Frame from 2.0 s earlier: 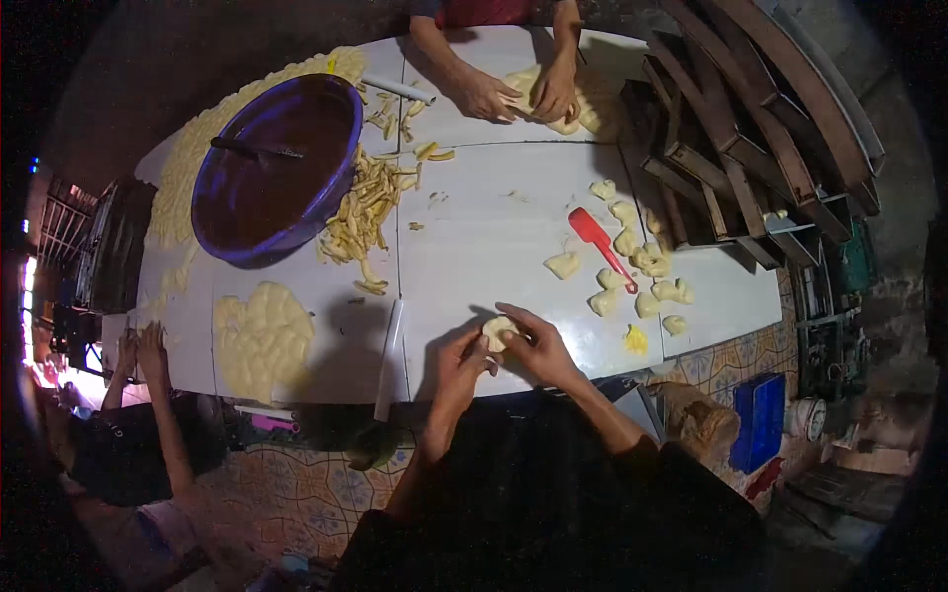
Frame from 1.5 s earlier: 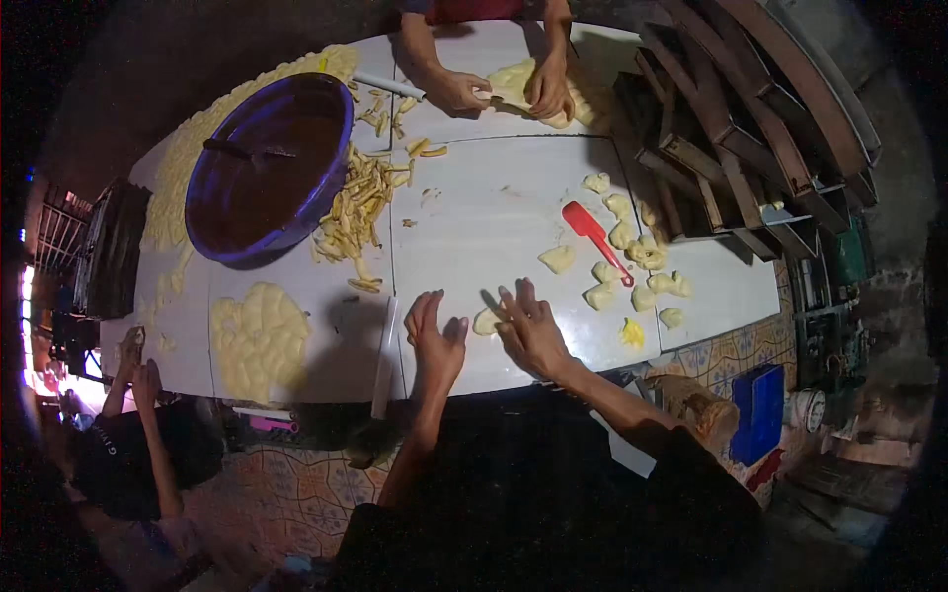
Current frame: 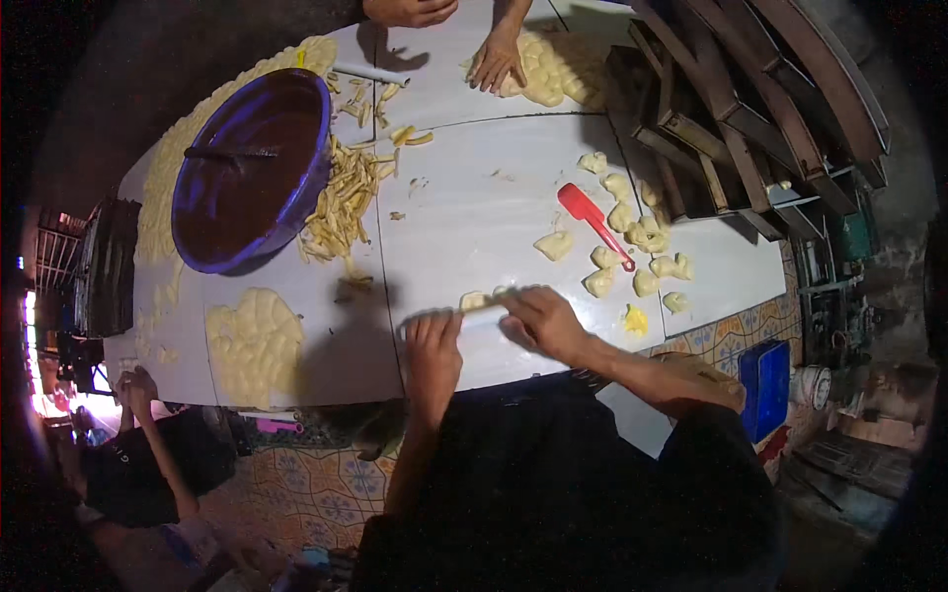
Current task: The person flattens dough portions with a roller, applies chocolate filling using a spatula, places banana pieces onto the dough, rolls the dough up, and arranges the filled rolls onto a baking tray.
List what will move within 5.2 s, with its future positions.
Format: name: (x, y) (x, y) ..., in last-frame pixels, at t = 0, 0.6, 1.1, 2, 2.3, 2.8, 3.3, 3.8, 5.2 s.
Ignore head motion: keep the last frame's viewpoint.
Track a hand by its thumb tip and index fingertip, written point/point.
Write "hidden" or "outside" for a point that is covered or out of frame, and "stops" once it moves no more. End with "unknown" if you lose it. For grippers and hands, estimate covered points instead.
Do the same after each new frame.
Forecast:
white rolling pin: (471, 318) (480, 273) (437, 262) (365, 370) (358, 366) (366, 362) (363, 364) (357, 366) (363, 359)
red spatula: (594, 221) (594, 221) (586, 218) (287, 185) (324, 158) (531, 320) (390, 178) (259, 211) (584, 223)
left hand: (446, 337)/(451, 314) (451, 237)/(422, 208) (456, 256)/(465, 221) (394, 356)/(388, 349) (384, 353)/(377, 339) (385, 354)/(368, 329) (393, 349)/(375, 329) (394, 348)/(381, 327) (388, 345)/(370, 323)
right hand: (507, 320)/(499, 295) (498, 250)/(497, 228) (578, 207)/(589, 200) (300, 209)/(300, 200) (347, 189)/(341, 196) (526, 335)/(512, 312) (396, 175)/(399, 175) (281, 206)/(273, 196) (362, 269)/(362, 258)

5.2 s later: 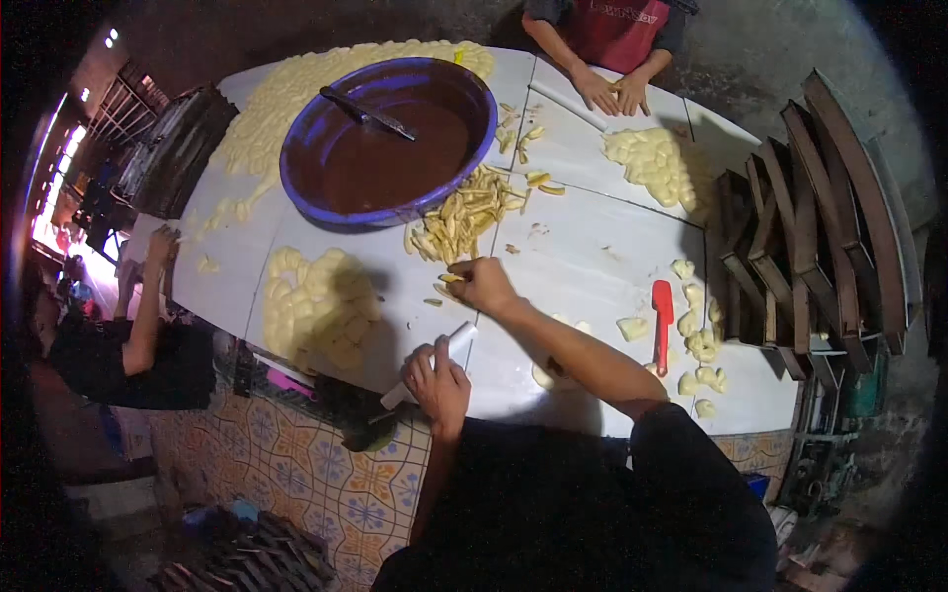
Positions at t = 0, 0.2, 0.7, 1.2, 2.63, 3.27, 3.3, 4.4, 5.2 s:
white rolling pin: (430, 366) (417, 367) (440, 341) stops
red spatula: (662, 321) (662, 321) (662, 321) (673, 307) (564, 384) (569, 361) (571, 361) (671, 312) (671, 312)
banana slice: (452, 278) (520, 313) (558, 351) (541, 345) (550, 356) (540, 345) (538, 344) (505, 352) (551, 361)
left hand: (448, 360)/(441, 333) (451, 353)/(441, 327) (551, 334)/(559, 326) (536, 321)/(547, 317) (544, 341)/(552, 342) (535, 328)/(554, 322) (531, 325)/(550, 319) (486, 333)/(501, 322) (545, 370)/(546, 358)
right hand: (452, 282)/(455, 271) (537, 313)/(530, 300) (564, 352)/(563, 344) (671, 320)/(683, 298) (552, 390)/(567, 353) (561, 365)/(559, 345) (565, 362)/(563, 343) (518, 335)/(515, 315) (568, 375)/(564, 367)

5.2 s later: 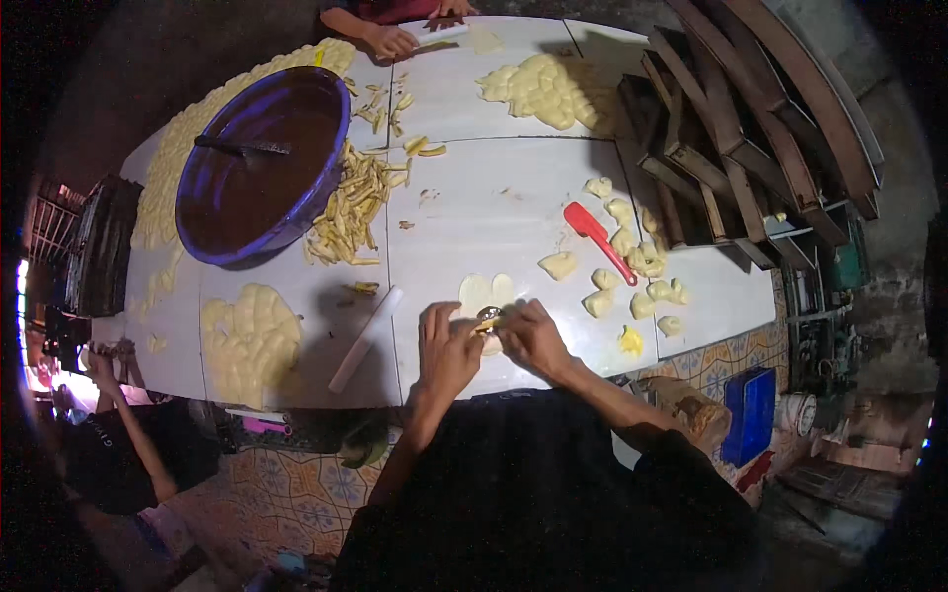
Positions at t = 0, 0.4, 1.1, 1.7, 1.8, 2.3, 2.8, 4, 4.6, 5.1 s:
white rolling pin: (366, 339) (366, 339) (366, 339) (366, 339) (366, 339) (366, 339) (366, 339) (480, 306) (481, 253) (409, 280)
pale dough portion: (484, 311) (489, 307) (487, 296) (478, 279) (497, 314) (497, 374) stops
pale dough portion: (557, 265) (557, 265) (557, 265) (557, 265) (557, 265) (551, 264) (491, 321) (483, 301) stops
left hand: (484, 335)/(481, 322) (472, 309)/(475, 304) (483, 305)/(465, 274) (466, 289)/(464, 249) (470, 327)/(475, 293) (460, 345)/(460, 328) (479, 313)/(482, 301) (444, 318)/(452, 299) (449, 205)/(421, 175) (423, 296)/(426, 258)
right hand: (509, 333)/(501, 326) (509, 309)/(501, 300) (494, 306)/(503, 275) (500, 291)/(490, 270) (509, 325)/(492, 302) (544, 269)/(548, 256) (499, 313)/(498, 296) (509, 316)/(507, 295) (505, 231)/(508, 216) (584, 233)/(590, 226)

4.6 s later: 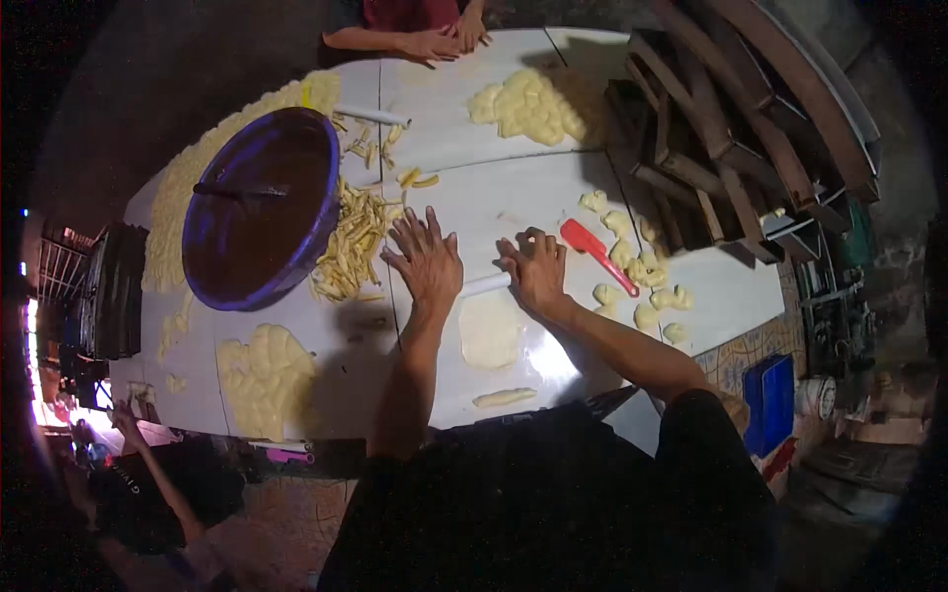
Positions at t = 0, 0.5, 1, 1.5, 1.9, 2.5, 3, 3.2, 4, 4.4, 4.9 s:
white rolling pin: (477, 286) (415, 319) (374, 394) (372, 388) (374, 391) (378, 387) (364, 401) (364, 397) (418, 385) stops
red spatula: (598, 252) (581, 248) (299, 210) (297, 217) (530, 339) (584, 275) (589, 258) stops
pale dough portion: (489, 330) (489, 330) (489, 330) (489, 330) (489, 330) (489, 330) (489, 330) (489, 330) (487, 316) (488, 317) (483, 308)
left hand: (445, 237)/(415, 211) (429, 327)/(428, 292) (400, 390)/(388, 368) (404, 387)/(391, 373) (400, 394)/(380, 365) (396, 386)/(376, 362) (388, 392)/(366, 373) (385, 387)/(364, 366) (471, 325)/(473, 322) (482, 339)/(482, 309) (474, 278)/(447, 251)
right hand: (501, 258)/(503, 243) (580, 250)/(585, 242) (304, 223)/(302, 218) (309, 234)/(306, 234) (529, 346)/(507, 335) (570, 285)/(563, 268) (383, 323)/(377, 314) (399, 319)/(391, 311) (509, 324)/(505, 317) (504, 336)/(496, 318) (483, 279)/(496, 250)

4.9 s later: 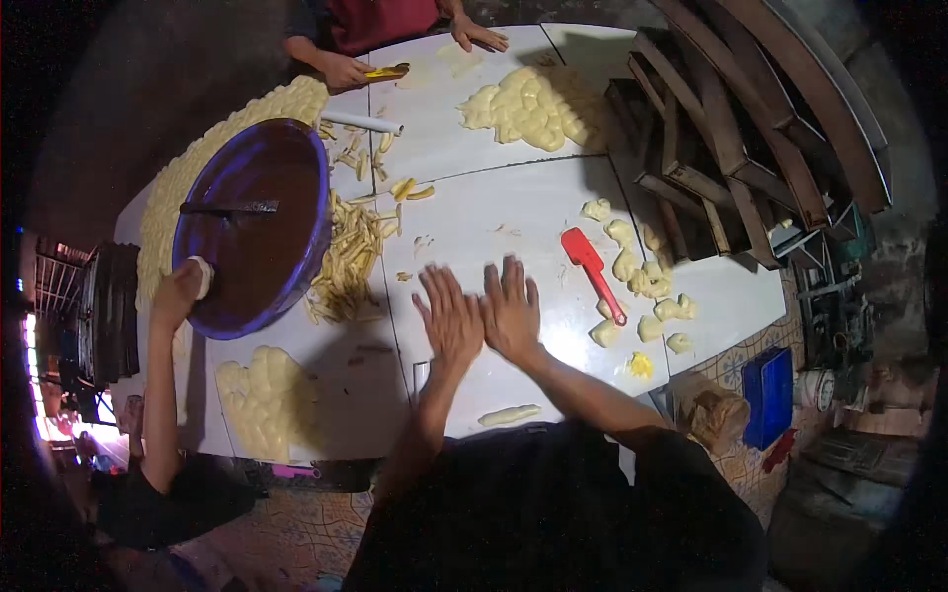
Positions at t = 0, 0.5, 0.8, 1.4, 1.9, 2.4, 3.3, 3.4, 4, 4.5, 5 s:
white rolling pin: (422, 388) (422, 388) (422, 388) (422, 388) (423, 408) (427, 414) (427, 414) (421, 414) (498, 370) (490, 297) (419, 331)
red spatula: (592, 269) (592, 269) (592, 269) (592, 269) (592, 269) (592, 269) (592, 269) (592, 269) (592, 269) (592, 269) (576, 259)
pale dough portion: (484, 327) (478, 319) (510, 412) (501, 405) (515, 398) stops
pale dough portion: (606, 332) (606, 332) (606, 332) (606, 332) (606, 332) (570, 366) (495, 337) (486, 340) (495, 338) stops
left hand: (473, 293)/(444, 265) (471, 328)/(473, 302) (489, 415)/(497, 390) (473, 399)/(462, 377) (430, 397)/(426, 378) (521, 383)/(521, 359) (505, 374)/(463, 334) (455, 406)/(412, 383) (468, 378)/(470, 364) (458, 249)/(431, 221) (434, 331)/(429, 296)
right hand: (483, 295)/(495, 263) (498, 326)/(485, 311) (535, 408)/(510, 388) (497, 410)/(482, 386) (538, 388)/(523, 367) (569, 375)/(561, 351) (525, 353)/(513, 329) (523, 356)/(510, 332) (535, 365)/(526, 345) (520, 267)/(519, 250) (561, 260)/(559, 248)

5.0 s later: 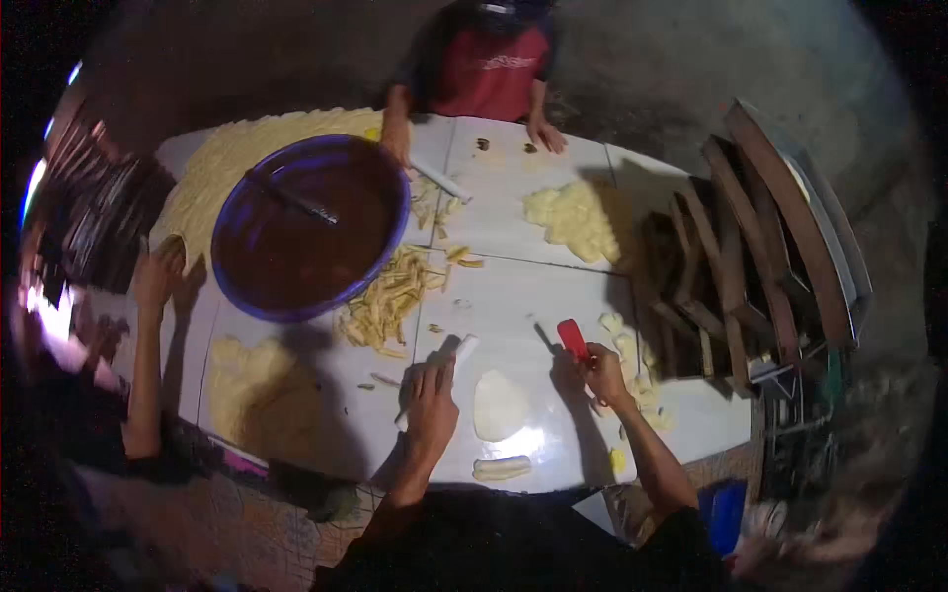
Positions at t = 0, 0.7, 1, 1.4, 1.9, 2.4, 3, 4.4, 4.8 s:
white rolling pin: (437, 382) (368, 458) (369, 454) (368, 452) (367, 458) (361, 457) (396, 412) stops
red spatula: (582, 357) (347, 266) (398, 281) (532, 424) (581, 378) (593, 380) stops
pale dough portion: (501, 406) (501, 406) (501, 406) (501, 406) (501, 406) (501, 406) (499, 402) (493, 376) (508, 453)
banana slice: (385, 380) (385, 380) (385, 380) (385, 380) (385, 380) (406, 395) (501, 415) hidden hidden
left hand: (444, 387)/(450, 355) (390, 452)/(387, 443) (385, 449)/(378, 436) (376, 444)/(373, 427) (376, 449)/(370, 429) (380, 443)/(369, 422) (489, 424)/(491, 423) (485, 376)/(488, 347) (482, 464)/(493, 441)
right hand: (569, 355)/(569, 344) (349, 281)/(346, 277) (408, 291)/(394, 301) (527, 434)/(511, 412) (571, 389)/(566, 373) (422, 393)/(409, 384) (516, 425)/(511, 420) (510, 377)/(508, 359) (536, 457)/(520, 433)

